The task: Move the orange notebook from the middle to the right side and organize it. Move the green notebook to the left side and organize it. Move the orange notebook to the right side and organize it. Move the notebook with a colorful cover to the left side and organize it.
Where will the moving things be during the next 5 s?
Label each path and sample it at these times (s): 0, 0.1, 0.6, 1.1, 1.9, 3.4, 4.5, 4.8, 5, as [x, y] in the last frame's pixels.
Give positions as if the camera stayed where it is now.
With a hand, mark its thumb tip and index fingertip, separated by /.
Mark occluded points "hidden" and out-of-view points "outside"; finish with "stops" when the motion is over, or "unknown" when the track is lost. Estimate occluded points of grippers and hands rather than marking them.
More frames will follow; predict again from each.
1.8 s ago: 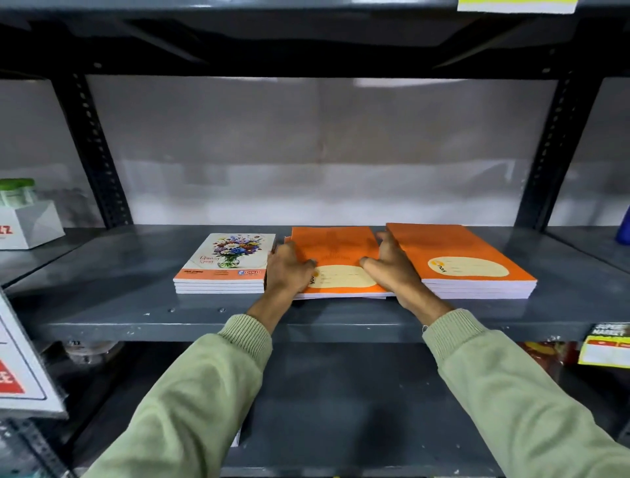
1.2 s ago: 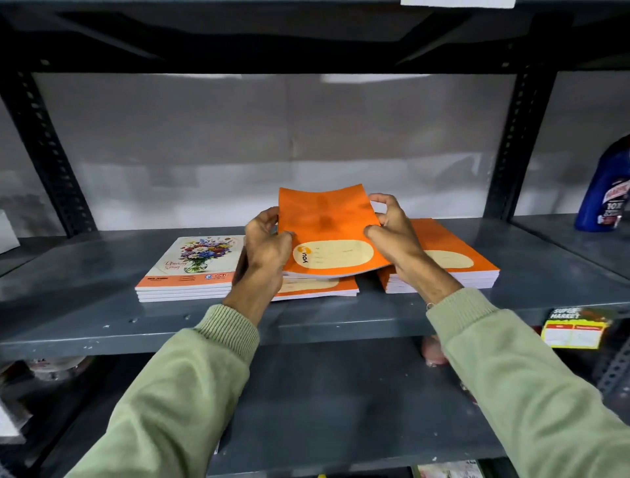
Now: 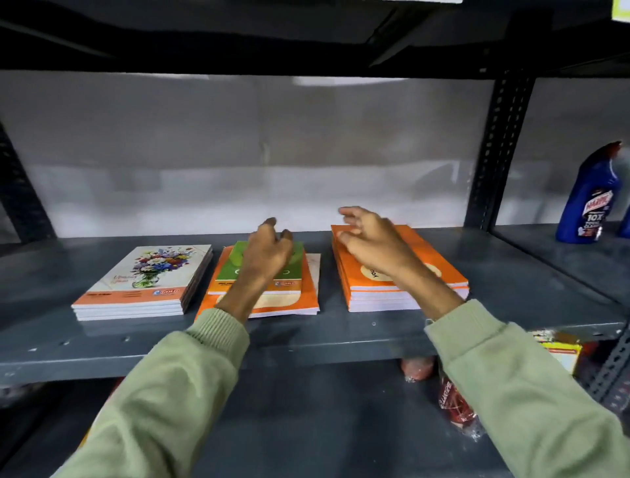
green Coffee notebook: [241, 262] [241, 262] [265, 262] [216, 245] [148, 272] stops
orange notebook: [276, 299] [276, 299] [276, 299] [276, 299] [276, 299] [331, 227] [390, 251] stops
white notebook with flower bouquet cover: [314, 268] [314, 268] [314, 268] [314, 268] [314, 268] [314, 268] [314, 268] [275, 276] [267, 269]
left hand: [287, 230]/[275, 220] [267, 242]/[257, 243] [244, 269]/[242, 255] [173, 242]/[169, 225] [173, 246]/[178, 239] [292, 242]/[280, 205] [268, 259]/[268, 251] [266, 274]/[261, 263] [251, 279]/[250, 253]
right hand: [341, 235]/[339, 212] [309, 247]/[313, 225] [274, 266]/[288, 254] [235, 238]/[248, 225] [232, 244]/[255, 234] [381, 238]/[381, 191] [287, 291]/[299, 263] [274, 285]/[306, 265] [284, 276]/[309, 252]

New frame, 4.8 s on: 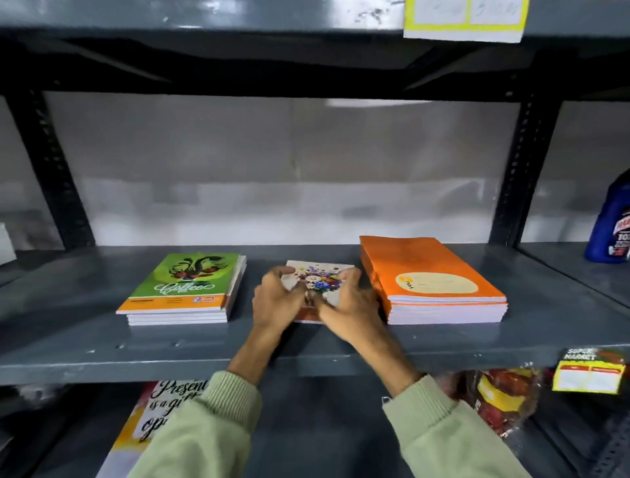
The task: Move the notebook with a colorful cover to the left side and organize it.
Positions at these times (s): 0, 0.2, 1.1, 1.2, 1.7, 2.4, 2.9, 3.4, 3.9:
white notebook with flower bouquet cover: [317, 287] [310, 280] [165, 268] [161, 275] [159, 277] [164, 276] [184, 275] [190, 274] [198, 274]
stack of notebooks with colorful covers: [183, 312] [183, 312] [183, 312] [183, 312] [185, 303] [181, 298] [192, 296] [193, 295] [198, 291]
left hand: [304, 285]/[297, 274] [291, 289]/[290, 264] [152, 279]/[148, 253] [148, 278]/[133, 257] [150, 313]/[155, 280] [130, 267]/[150, 272] [141, 240]/[176, 264] [152, 245]/[181, 265] [174, 213]/[181, 217]
right hand: [313, 296]/[342, 278] [323, 288]/[347, 264] [190, 282]/[209, 259] [183, 281]/[207, 260] [180, 315]/[200, 279] [185, 291]/[204, 272] [225, 265]/[213, 271] [225, 272]/[211, 273] [261, 243]/[273, 241]

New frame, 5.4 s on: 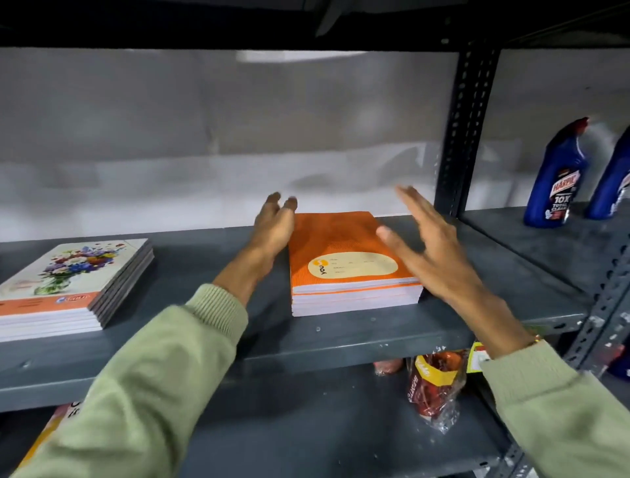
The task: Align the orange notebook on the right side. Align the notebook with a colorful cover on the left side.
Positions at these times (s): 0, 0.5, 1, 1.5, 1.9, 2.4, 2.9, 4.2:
orange notebook: [346, 245] [347, 245] [345, 245] [347, 246] [344, 246] [282, 248] [268, 248] [268, 248]
white notebook with flower bouquet cover: [69, 273] [69, 273] [69, 273] [69, 273] [69, 273] [69, 273] [69, 273] [104, 270]
stack of orange notebooks: [349, 264] [340, 266] [341, 264] [351, 264] [349, 263] [287, 265] [274, 265] [274, 265]
stack of notebooks with colorful covers: [74, 294] [74, 294] [74, 294] [74, 294] [74, 294] [74, 294] [74, 294] [108, 291]
left hand: [292, 198]/[288, 197] [335, 215]/[322, 219] [332, 196]/[319, 203] [292, 239]/[317, 250] [290, 252]/[308, 249] [225, 252]/[242, 255] [176, 232]/[190, 241] [65, 260]/[96, 261]
right hand: [381, 227]/[394, 187] [335, 289]/[326, 271] [337, 287]/[328, 264] [391, 231]/[381, 253] [397, 242]/[384, 249] [332, 242]/[318, 251] [312, 200]/[320, 197] [138, 256]/[120, 268]

